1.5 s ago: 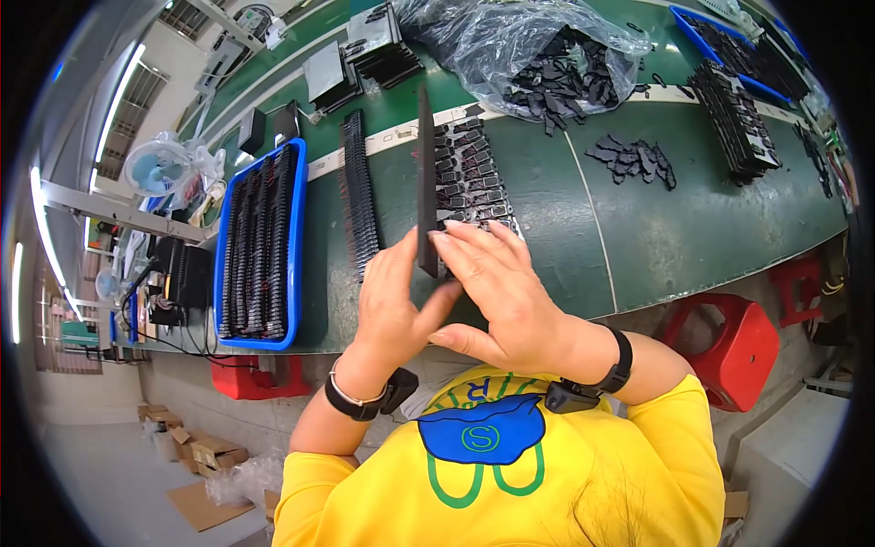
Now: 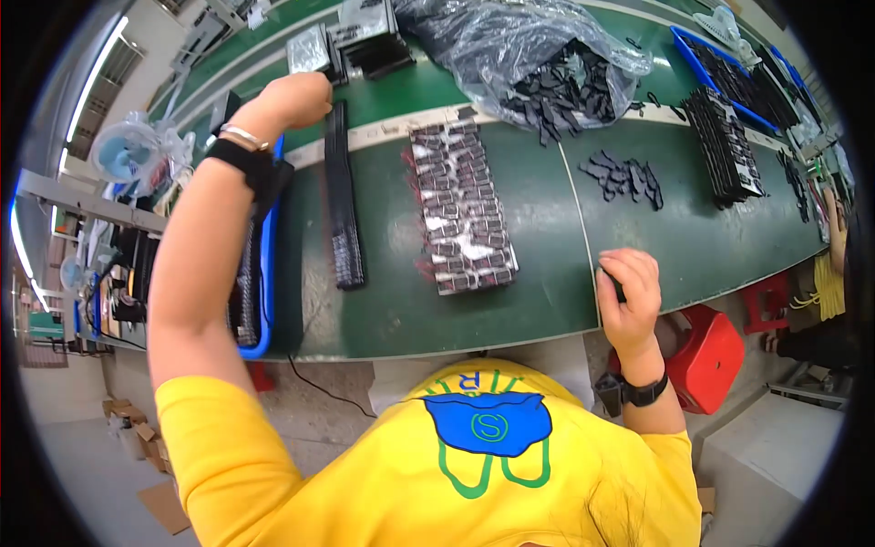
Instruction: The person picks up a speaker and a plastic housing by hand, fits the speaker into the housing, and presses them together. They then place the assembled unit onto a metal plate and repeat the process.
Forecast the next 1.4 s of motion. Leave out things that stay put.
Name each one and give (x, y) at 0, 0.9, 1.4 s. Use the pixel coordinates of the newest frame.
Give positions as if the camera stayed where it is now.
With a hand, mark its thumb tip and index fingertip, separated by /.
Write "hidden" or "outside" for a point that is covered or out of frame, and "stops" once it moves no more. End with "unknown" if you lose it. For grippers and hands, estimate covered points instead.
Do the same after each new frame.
small speaker with wires: (455, 284) (467, 309) (460, 339)
black plastic housing: (614, 284) (452, 317) (460, 346)
left hand: (322, 105)/(317, 105) (435, 319)/(448, 307) (441, 339)/(448, 328)
right hand: (604, 274)/(607, 262) (486, 320)/(473, 317) (466, 354)/(458, 336)

